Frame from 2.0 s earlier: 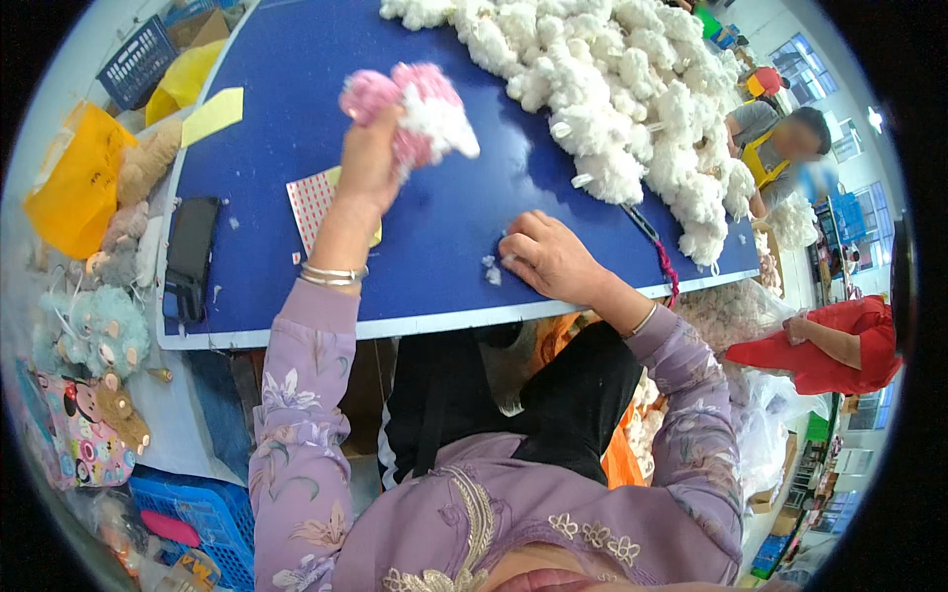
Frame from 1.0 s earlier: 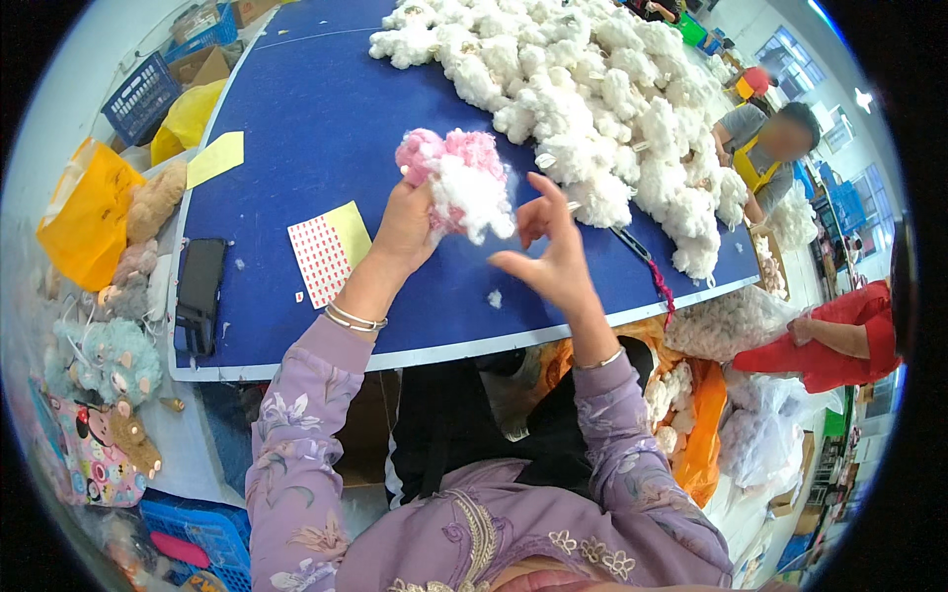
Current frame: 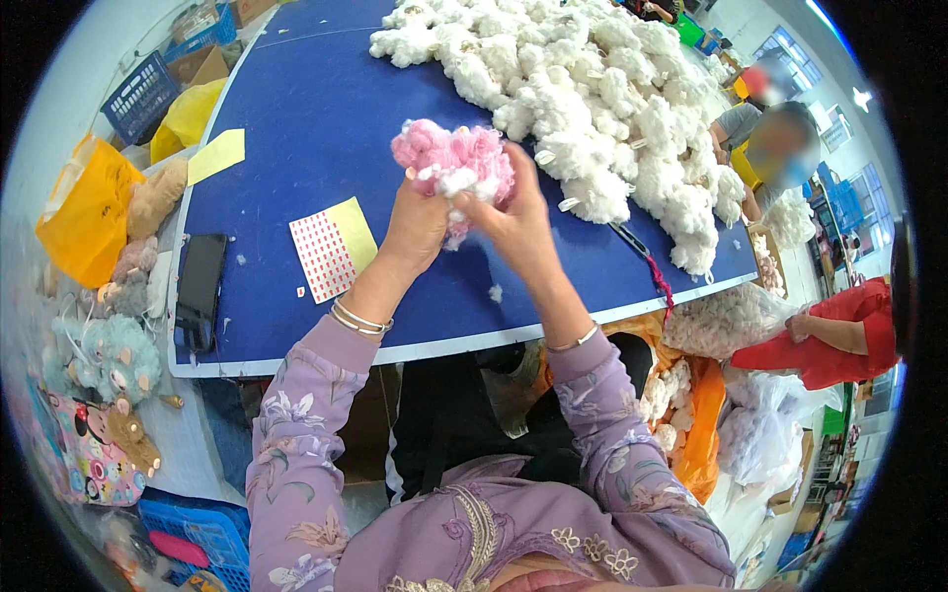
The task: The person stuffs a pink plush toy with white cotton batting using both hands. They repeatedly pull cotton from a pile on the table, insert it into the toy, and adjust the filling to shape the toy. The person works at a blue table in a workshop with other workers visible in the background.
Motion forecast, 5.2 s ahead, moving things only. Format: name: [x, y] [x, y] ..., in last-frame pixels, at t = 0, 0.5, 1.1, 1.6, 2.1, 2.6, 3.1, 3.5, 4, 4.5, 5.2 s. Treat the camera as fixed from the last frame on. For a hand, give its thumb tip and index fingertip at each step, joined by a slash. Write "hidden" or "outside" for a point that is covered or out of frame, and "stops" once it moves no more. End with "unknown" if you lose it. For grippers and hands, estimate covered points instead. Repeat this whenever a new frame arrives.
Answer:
pink plush toy: [455, 167] [468, 164] [460, 170] [483, 185] [489, 219] [486, 205] [483, 205] [464, 194] [465, 202] [460, 199] [435, 171]
left hand: [467, 179]/[468, 153] [487, 201]/[485, 165] [463, 186]/[434, 160] [466, 175]/[469, 165] [498, 220]/[502, 195] [480, 201]/[488, 181] [490, 208]/[498, 179] [462, 175]/[463, 161] [466, 182]/[457, 172] [455, 182]/[453, 172] [407, 144]/[428, 137]
right hand: [461, 193]/[496, 149] [476, 163]/[487, 137] [471, 191]/[499, 134] [490, 166]/[501, 153] [487, 206]/[496, 184] [519, 185]/[509, 141] [487, 201]/[498, 168] [577, 172]/[569, 149] [496, 185]/[503, 168] [497, 193]/[487, 141] [497, 296]/[496, 282]

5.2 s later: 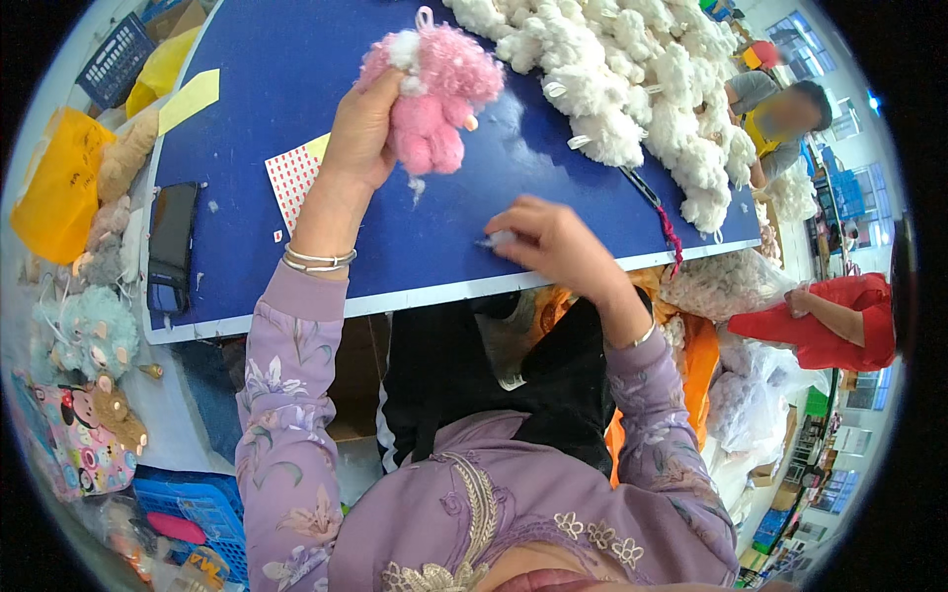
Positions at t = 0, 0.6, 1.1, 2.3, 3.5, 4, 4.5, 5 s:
pink plush toy: [431, 96] [477, 123] [483, 139] [492, 155] [520, 150] [548, 153] [562, 150] [596, 159]
small white cotton tuft: [501, 238] [495, 99] hidden hidden hidden hidden hidden hidden
left hand: [399, 66]/[423, 61] [474, 119]/[456, 107] [483, 129]/[473, 99] [485, 133]/[494, 116] [462, 93]/[476, 95] [544, 148]/[541, 89] [559, 166]/[537, 119] [575, 177]/[615, 133]
right hand: [499, 236]/[497, 221] [491, 115]/[509, 83] [509, 149]/[505, 82] [492, 149]/[498, 123] [548, 131]/[525, 122] [550, 152]/[538, 128] [571, 157]/[578, 127] [599, 160]/[594, 137]

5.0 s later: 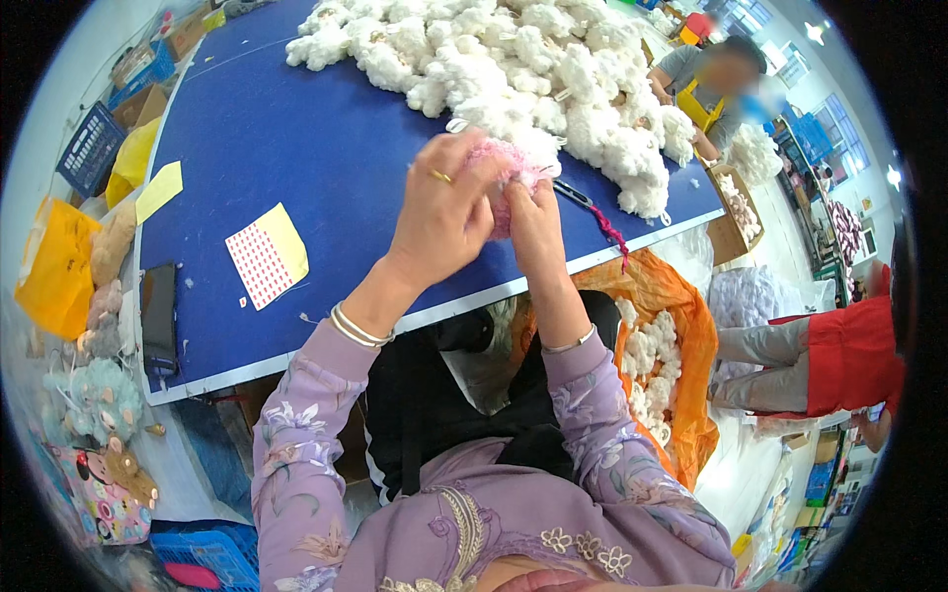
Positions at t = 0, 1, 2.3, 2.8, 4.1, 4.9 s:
pink plush toy: [501, 181] [475, 205] [467, 175] [521, 191] [649, 258] [644, 220]
left hand: [482, 203]/[502, 152] [435, 156]/[475, 155] [452, 168]/[447, 150] [495, 212]/[507, 187] [653, 269]/[658, 206] [643, 256]/[648, 188]
right hand: [507, 181]/[502, 160] [482, 223]/[503, 164] [462, 266]/[456, 238] [534, 193]/[533, 163] [679, 239]/[678, 213] [659, 225]/[666, 213]

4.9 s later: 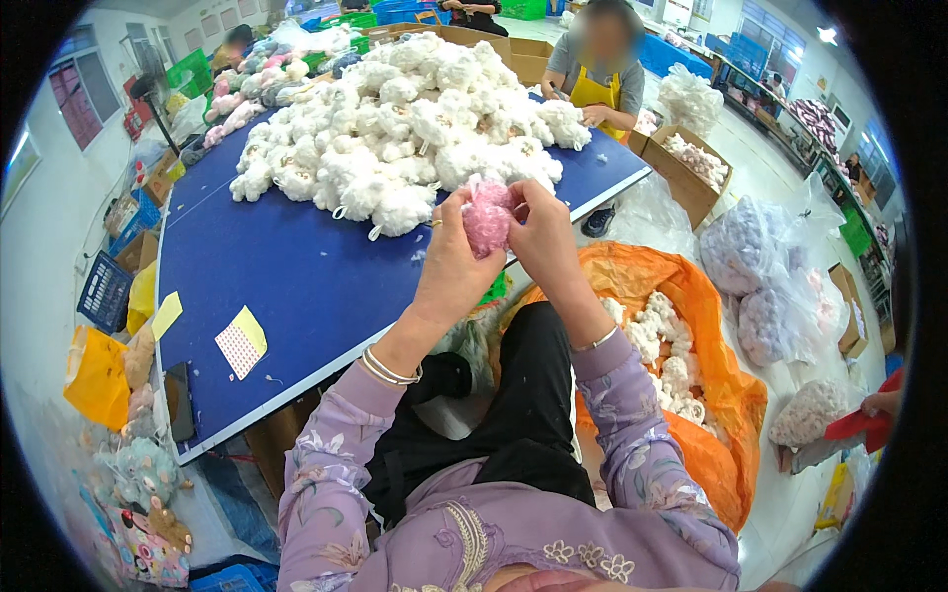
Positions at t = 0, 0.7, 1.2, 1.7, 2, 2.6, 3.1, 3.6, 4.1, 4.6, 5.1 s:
pink plush toy: [487, 218] [471, 219] [471, 224] [480, 219] [479, 224] [489, 240] [518, 241] [512, 256] [512, 259] [511, 247] [492, 226]
left hand: [500, 248]/[468, 191] [485, 249]/[454, 205] [486, 251]/[454, 211] [492, 242]/[459, 206] [488, 241]/[466, 204] [496, 249]/[476, 213] [510, 242]/[501, 221] [507, 238]/[508, 219] [510, 237]/[504, 223] [520, 256]/[501, 222] [502, 245]/[480, 202]
right hand: [510, 214]/[513, 200] [487, 212]/[491, 206] [484, 221]/[493, 217] [499, 224]/[502, 224] [504, 230]/[512, 233] [508, 240]/[518, 247] [511, 273]/[522, 280] [541, 243]/[539, 258] [516, 242]/[521, 209] [512, 239]/[521, 236] [517, 222]/[525, 230]

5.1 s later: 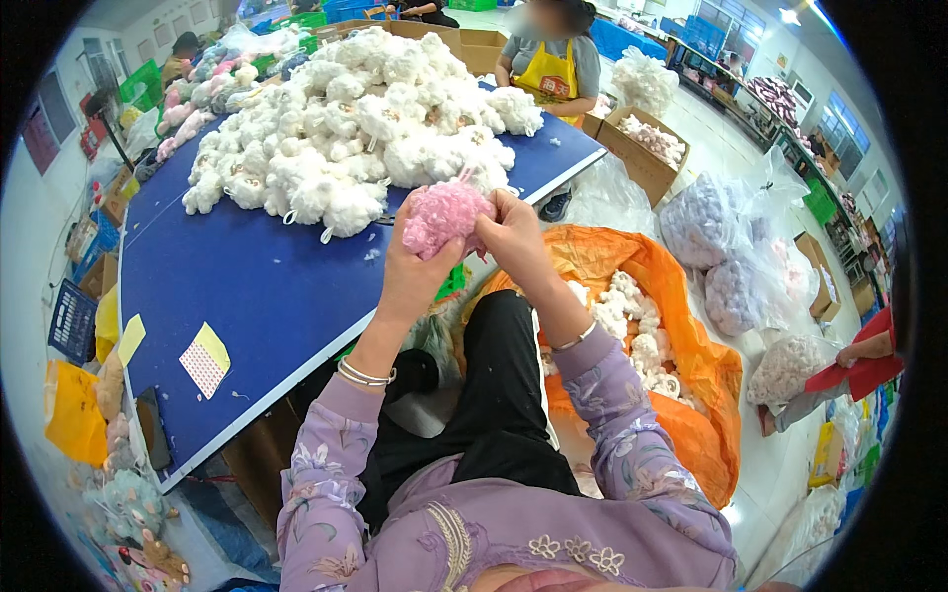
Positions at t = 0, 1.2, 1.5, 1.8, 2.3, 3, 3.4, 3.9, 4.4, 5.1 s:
pink plush toy: [446, 219] [424, 254] [427, 276] [429, 283] [444, 289] [435, 312] [437, 334] stops
left hand: [456, 237]/[431, 195] [427, 253]/[429, 233] [435, 278]/[436, 261] [447, 310]/[450, 284] [445, 319]/[442, 317] [432, 312]/[431, 336] [442, 337]/[433, 357] [431, 349]/[429, 352] [426, 357]/[425, 351] [432, 344]/[430, 334]
right hand: [471, 213]/[480, 221] [441, 260]/[425, 198] [445, 277]/[414, 230] [447, 274]/[425, 249] [457, 282]/[437, 252] [441, 318]/[421, 284] [429, 341]/[430, 302] [428, 341]/[419, 310] [446, 344]/[417, 311] [436, 336]/[425, 279]

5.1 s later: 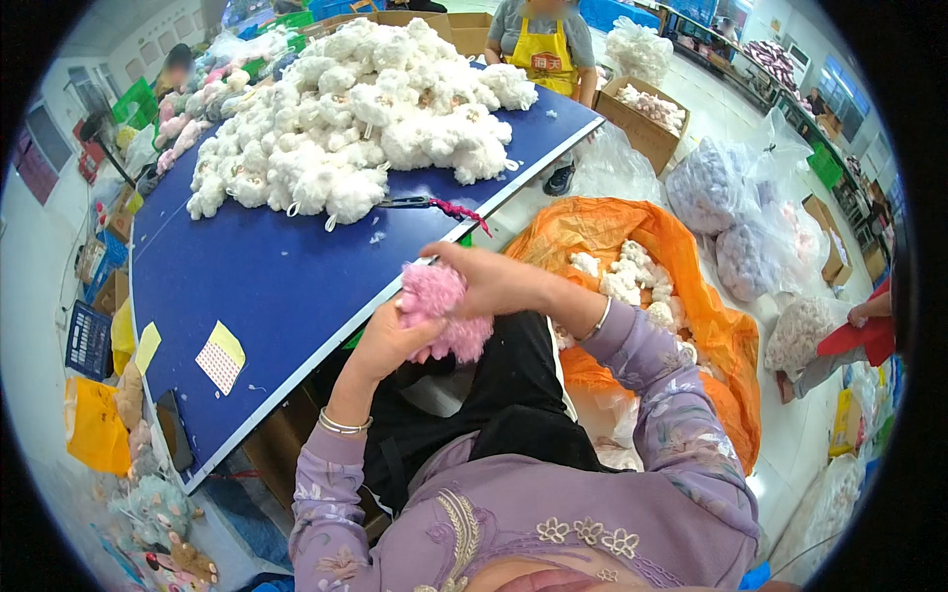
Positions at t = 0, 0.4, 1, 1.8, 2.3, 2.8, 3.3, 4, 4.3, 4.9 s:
pink plush toy: [441, 309] [419, 261] [448, 255] [340, 213] [339, 221] [344, 225] [342, 229] [342, 231] [342, 236] [361, 257]
left hand: [440, 320]/[437, 310] [443, 286]/[431, 270] [466, 290]/[448, 261] [350, 218]/[323, 197] [349, 222]/[319, 208] [354, 227]/[324, 212] [353, 237]/[327, 215] [352, 237]/[324, 215] [334, 222]/[328, 217] [361, 236]/[357, 232]
right hand: [443, 312]/[428, 256] [427, 266]/[427, 238] [456, 249]/[457, 237] [357, 207]/[368, 199] [352, 206]/[360, 201] [354, 204]/[359, 200] [350, 215]/[357, 214] [352, 218]/[358, 217] [349, 221]/[361, 222] [355, 252]/[369, 252]

